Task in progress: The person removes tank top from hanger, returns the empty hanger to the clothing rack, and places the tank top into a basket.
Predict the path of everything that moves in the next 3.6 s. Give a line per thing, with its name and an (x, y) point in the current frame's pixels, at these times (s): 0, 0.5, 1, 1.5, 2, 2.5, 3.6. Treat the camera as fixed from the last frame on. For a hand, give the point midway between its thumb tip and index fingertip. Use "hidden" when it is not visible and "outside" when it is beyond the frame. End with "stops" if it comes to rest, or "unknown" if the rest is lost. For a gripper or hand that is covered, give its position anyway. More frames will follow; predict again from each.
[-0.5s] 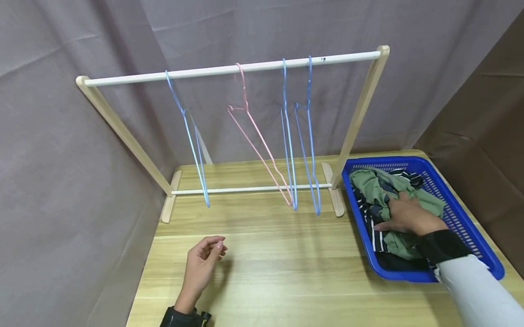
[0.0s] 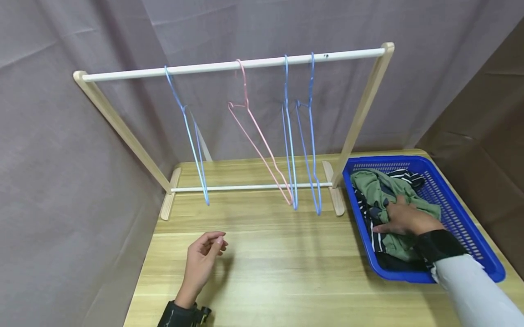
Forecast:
right hand: (388, 217) (387, 217) (388, 217) (388, 203) (387, 194) (365, 199) (326, 221)

